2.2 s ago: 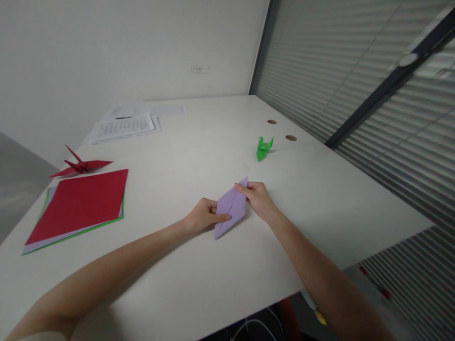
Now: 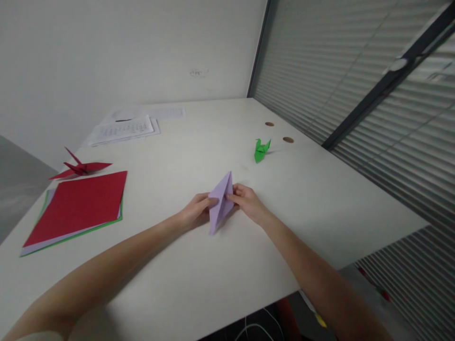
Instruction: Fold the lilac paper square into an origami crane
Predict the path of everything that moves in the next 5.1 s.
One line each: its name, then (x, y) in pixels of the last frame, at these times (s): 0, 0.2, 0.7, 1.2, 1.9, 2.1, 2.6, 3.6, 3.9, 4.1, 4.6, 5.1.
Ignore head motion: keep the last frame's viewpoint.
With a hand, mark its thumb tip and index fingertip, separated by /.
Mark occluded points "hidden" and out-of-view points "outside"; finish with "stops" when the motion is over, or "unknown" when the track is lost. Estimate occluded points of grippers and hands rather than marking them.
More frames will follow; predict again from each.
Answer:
left hand: (220, 203)/(222, 202) (219, 200)/(214, 188) (222, 216)/(225, 198) (218, 211)/(221, 208) (216, 201)/(218, 204) (218, 205)/(218, 207) (219, 209)/(219, 210) (217, 201)/(213, 206) (217, 202)/(212, 207) (215, 202)/(211, 205) (215, 202)/(207, 205) (214, 202)/(207, 206)
right hand: (223, 196)/(225, 193) (228, 190)/(233, 185) (224, 207)/(219, 199) (224, 210)/(220, 205) (222, 204)/(222, 203) (223, 205)/(222, 207) (223, 209)/(220, 208) (219, 200)/(225, 202) (221, 197)/(228, 201) stops

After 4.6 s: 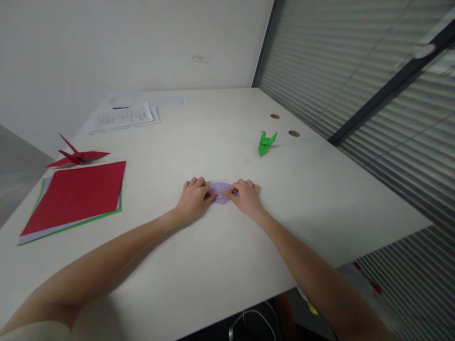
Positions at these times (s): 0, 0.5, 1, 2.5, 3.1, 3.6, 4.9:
left hand: (216, 195)/(208, 198) (215, 195)/(208, 199) (216, 195)/(208, 198) (216, 195)/(207, 199) (217, 203)/(220, 201) (229, 217)/(225, 202) (220, 208)/(217, 199)
right hand: (222, 191)/(229, 195) (222, 192)/(230, 196) (222, 193)/(230, 196) (221, 192)/(230, 196) (220, 190)/(229, 196) (221, 189)/(229, 195) (227, 204)/(222, 204)

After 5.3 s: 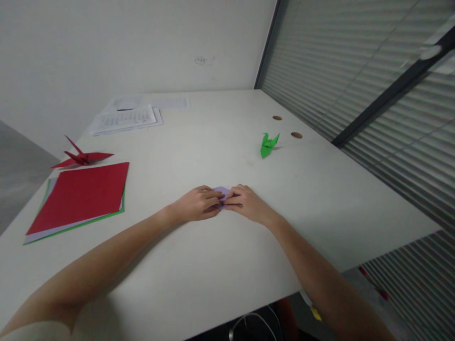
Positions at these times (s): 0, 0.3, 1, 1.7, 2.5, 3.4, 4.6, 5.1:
right hand: (224, 207)/(222, 206) (225, 205)/(224, 206) (229, 200)/(227, 203) (226, 197)/(228, 200) (225, 194)/(233, 198) stops

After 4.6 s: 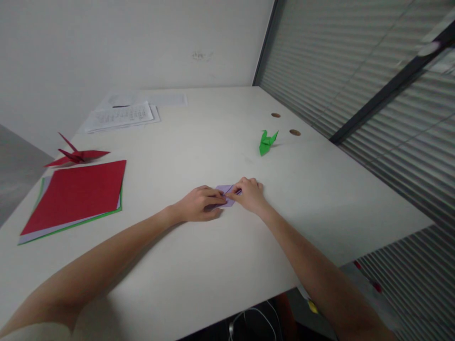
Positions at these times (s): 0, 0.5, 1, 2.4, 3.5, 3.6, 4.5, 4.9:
right hand: (226, 194)/(231, 196) (227, 194)/(231, 196) (230, 190)/(239, 193) (236, 201)/(224, 201) (235, 198)/(227, 200) (239, 195)/(231, 197) (235, 201)/(224, 200) (235, 200)/(223, 200)

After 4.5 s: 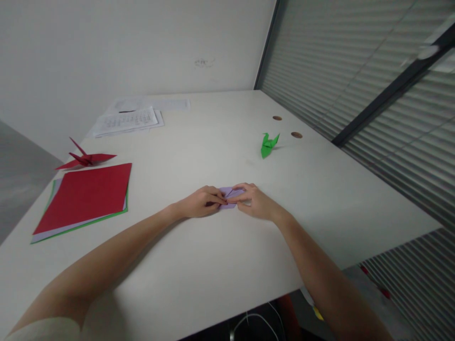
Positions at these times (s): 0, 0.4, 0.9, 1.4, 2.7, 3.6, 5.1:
lilac folded origami paper: (228, 196) (228, 196) (229, 196) (229, 200) (231, 208) (224, 192) (226, 191)
left hand: (220, 204)/(229, 207) (225, 208)/(227, 210) (219, 219)/(218, 216) (221, 213)/(224, 213) (217, 205)/(226, 206) (221, 202)/(219, 201) (221, 194)/(215, 197)
right hand: (237, 202)/(226, 201) (237, 202)/(226, 202) (244, 195)/(236, 197) (231, 199)/(227, 188) (230, 200)/(225, 204) (227, 202)/(225, 203) (226, 194)/(231, 196)

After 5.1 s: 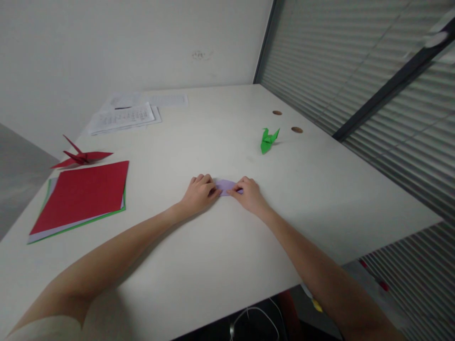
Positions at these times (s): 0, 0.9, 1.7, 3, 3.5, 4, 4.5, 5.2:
left hand: (220, 191)/(214, 194) (222, 191)/(215, 193) (219, 192)/(213, 193) (231, 214)/(223, 204) (235, 218)/(226, 197) (235, 218)/(226, 201) (237, 219)/(227, 205) (222, 199)/(226, 193)
right hand: (226, 191)/(230, 193) (226, 191)/(232, 194) (227, 191)/(231, 193) (225, 191)/(232, 194) (226, 190)/(232, 193) (226, 189)/(239, 192) (242, 179)/(244, 184) (230, 202)/(222, 199)

